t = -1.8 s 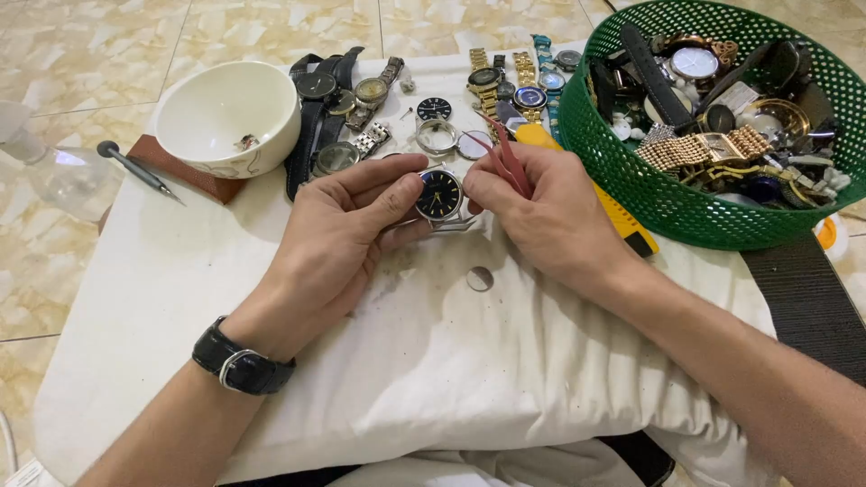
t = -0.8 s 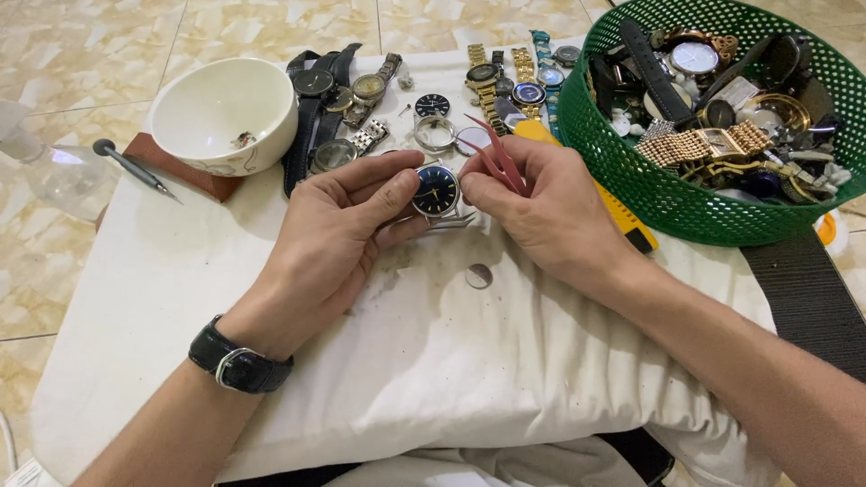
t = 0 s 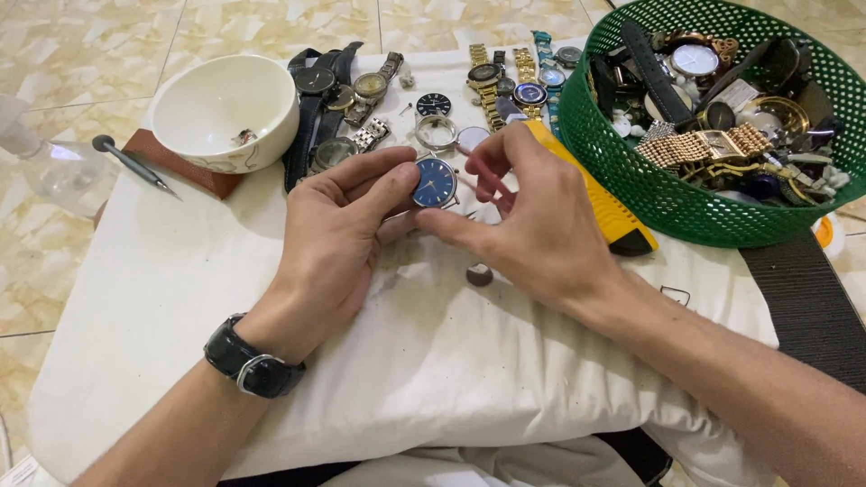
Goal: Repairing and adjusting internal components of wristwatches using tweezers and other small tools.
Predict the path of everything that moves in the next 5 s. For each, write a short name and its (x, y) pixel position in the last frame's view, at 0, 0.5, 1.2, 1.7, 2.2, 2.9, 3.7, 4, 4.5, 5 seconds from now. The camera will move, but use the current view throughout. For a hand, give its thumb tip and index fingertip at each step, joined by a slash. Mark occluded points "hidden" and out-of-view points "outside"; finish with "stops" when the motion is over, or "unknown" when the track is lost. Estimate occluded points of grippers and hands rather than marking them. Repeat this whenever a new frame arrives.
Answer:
blue-dial silver watch case: (432, 183) (437, 185) (442, 191) (442, 191) (445, 191) (443, 193) (438, 191) (433, 198) (463, 223) (461, 230)
pink tweezers: (489, 176) (460, 199) (449, 199) (442, 207) (445, 215) (449, 216) (506, 198) (521, 114) (515, 119) (483, 111)
left hand: (405, 175)/(415, 156) (418, 193)/(427, 159) (426, 191)/(432, 165) (426, 198)/(431, 166) (426, 197)/(433, 164) (423, 196)/(431, 165) (421, 195)/(429, 169) (426, 206)/(427, 167) (446, 259)/(473, 233) (456, 273)/(464, 256)
right hand: (424, 222)/(473, 178) (441, 213)/(467, 156) (436, 213)/(465, 168) (431, 219)/(466, 175) (439, 223)/(465, 171) (419, 217)/(476, 174) (433, 200)/(467, 185) (492, 143)/(492, 162) (493, 133)/(486, 141) (485, 132)/(476, 134)

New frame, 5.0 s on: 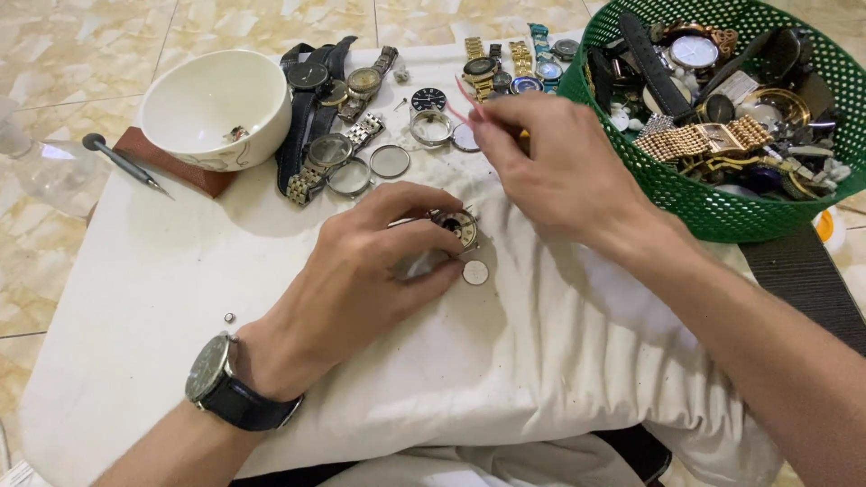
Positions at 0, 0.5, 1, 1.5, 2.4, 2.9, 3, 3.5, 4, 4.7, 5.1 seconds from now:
blue-dial silver watch case: (456, 229) (452, 226) (451, 226) (450, 227) (451, 226) (446, 219) (446, 220) (447, 219) (445, 218) (426, 219) (431, 212)
pink tweezers: (478, 108) (442, 77) (423, 87) (423, 92) (434, 80) (435, 83) (434, 84) (433, 75) (441, 79) (494, 189) (496, 201)
tiny watch crown and stem: (401, 103) (401, 103) (401, 103) (397, 104) (404, 84) (405, 86) (405, 87) (401, 78) (408, 82) (462, 194) (456, 211)
left hand: (451, 272)/(460, 255) (455, 267)/(455, 249) (457, 266)/(456, 245) (457, 265)/(456, 245) (458, 266)/(463, 233) (453, 259)/(450, 179) (450, 259)/(450, 181) (452, 259)/(452, 179) (451, 258)/(446, 177) (433, 257)/(414, 167) (434, 252)/(428, 181)
right hand: (481, 129)/(471, 131) (457, 71)/(449, 65) (450, 67)/(430, 64) (451, 78)/(432, 77) (465, 79)/(454, 75) (465, 78)/(455, 79) (464, 81)/(454, 77) (462, 72)/(448, 67) (471, 65)/(450, 65) (527, 184)/(507, 178) (517, 199)/(503, 186)

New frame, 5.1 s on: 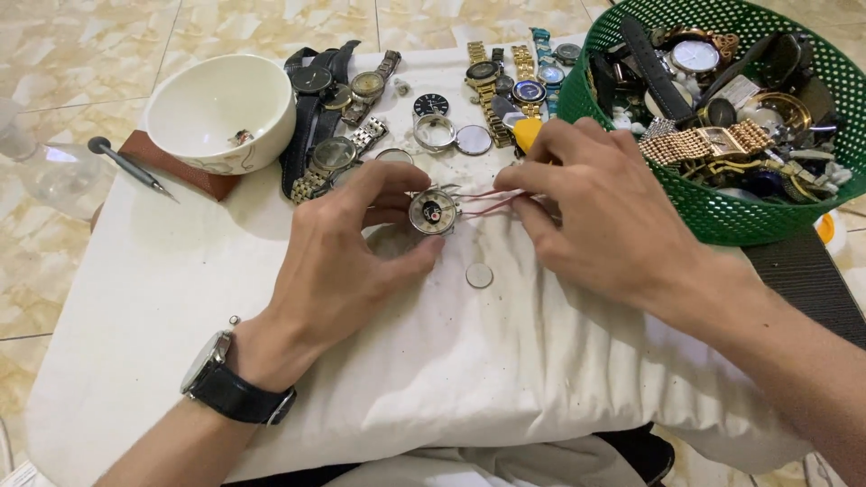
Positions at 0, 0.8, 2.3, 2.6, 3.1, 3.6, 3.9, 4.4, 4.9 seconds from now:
pink tweezers: (498, 202) (484, 210) (468, 217) (486, 212) (493, 202) (482, 204) (480, 199) (482, 211) (495, 189)
tiny watch crown and stem: (459, 211) hidden (449, 221) hidden hidden hidden hidden hidden (468, 195)
left hand: (437, 252)/(430, 182) (426, 241)/(420, 225) (430, 241)/(425, 221) (431, 239)/(425, 220) (427, 231)/(424, 214) (442, 257)/(422, 196) (443, 254)/(421, 208) (442, 257)/(423, 188) (439, 250)/(417, 184)
right hand: (519, 200)/(505, 187) (477, 219)/(472, 210) (465, 231)/(467, 210) (480, 228)/(483, 204) (475, 209)/(466, 195) (473, 211)/(475, 205) (471, 209)/(479, 206) (482, 219)/(474, 204) (480, 212)/(490, 190)

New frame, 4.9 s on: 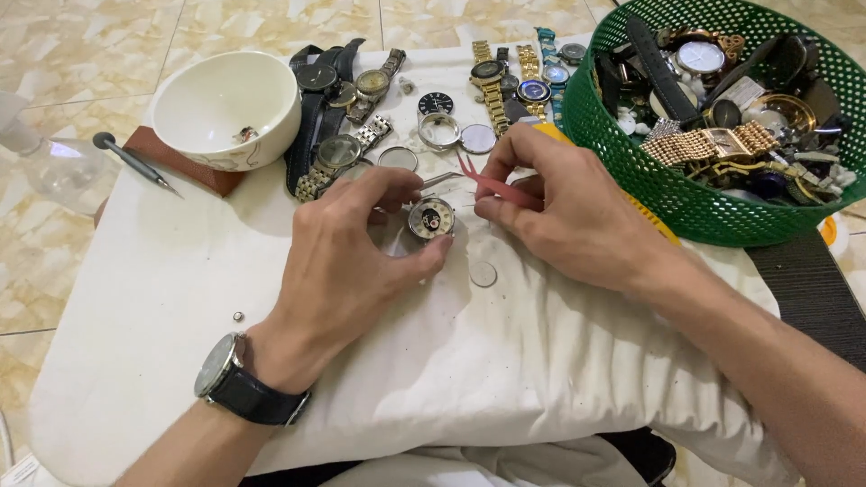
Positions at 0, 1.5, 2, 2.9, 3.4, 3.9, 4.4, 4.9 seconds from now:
pink tweezers: (499, 188) (489, 201) stops
left hand: (443, 249)/(421, 183) (443, 253)/(428, 207) (436, 247)/(425, 215) (440, 247)/(426, 220) (440, 244)/(429, 215) (434, 233)/(429, 217) stops
right hand: (484, 211)/(494, 189) (467, 216)/(483, 205) stops

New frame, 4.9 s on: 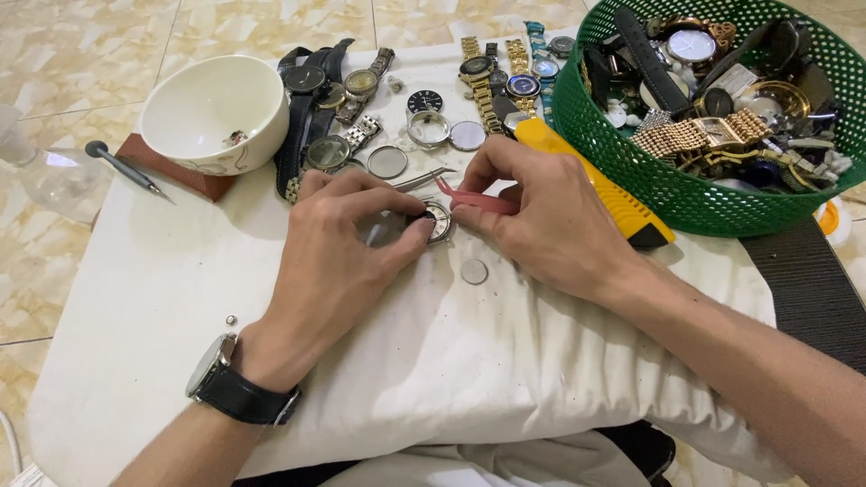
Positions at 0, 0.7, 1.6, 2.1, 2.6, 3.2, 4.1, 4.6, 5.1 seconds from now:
left hand: (425, 232)/(422, 217) (424, 232)/(421, 214) (424, 232)/(421, 215) (426, 234)/(422, 216) (426, 234)/(423, 216) (426, 232)/(423, 216) (427, 232)/(421, 214) (427, 233)/(424, 215) (432, 252)/(415, 222)

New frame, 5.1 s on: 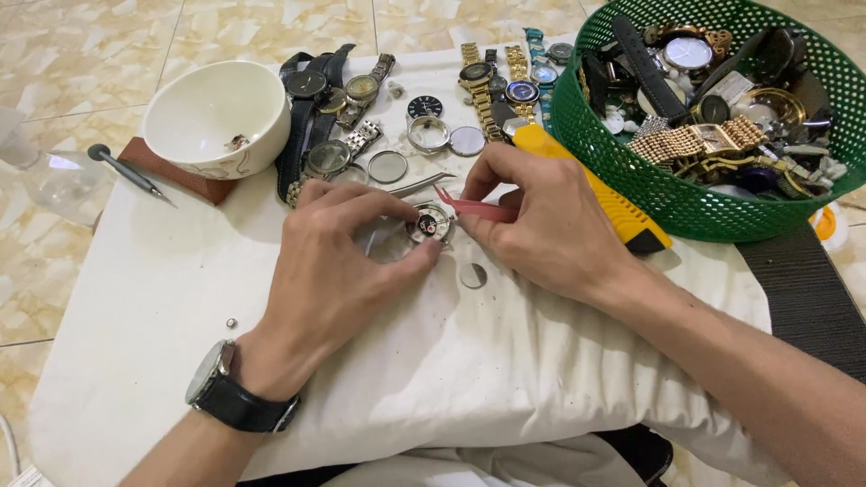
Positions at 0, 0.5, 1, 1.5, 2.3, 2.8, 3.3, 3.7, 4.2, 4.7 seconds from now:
blue-dial silver watch case: (429, 223) (429, 224) (429, 222) (429, 223) (427, 222) (433, 222) (430, 211) (424, 203) (428, 196) (429, 197)
pink tweezers: (478, 208) (478, 206) (477, 205) (476, 205) (475, 204) (485, 171) (470, 163) (482, 148) (494, 177) (493, 175)
left hand: (431, 256)/(414, 227) (431, 255)/(417, 227) (433, 254)/(421, 226) (431, 252)/(425, 227) (433, 259)/(407, 177) (435, 255)/(416, 174) (438, 243)/(409, 163) (416, 220)/(416, 187) (415, 234)/(411, 161) (433, 245)/(415, 149)
right hand: (471, 217)/(473, 206) (464, 214)/(469, 205) (461, 215)/(469, 201) (459, 217)/(465, 202) (462, 215)/(467, 200) (454, 191)/(446, 199) (449, 194)/(446, 195) (458, 174)/(447, 179) (457, 194)/(444, 185) (458, 182)/(451, 185)

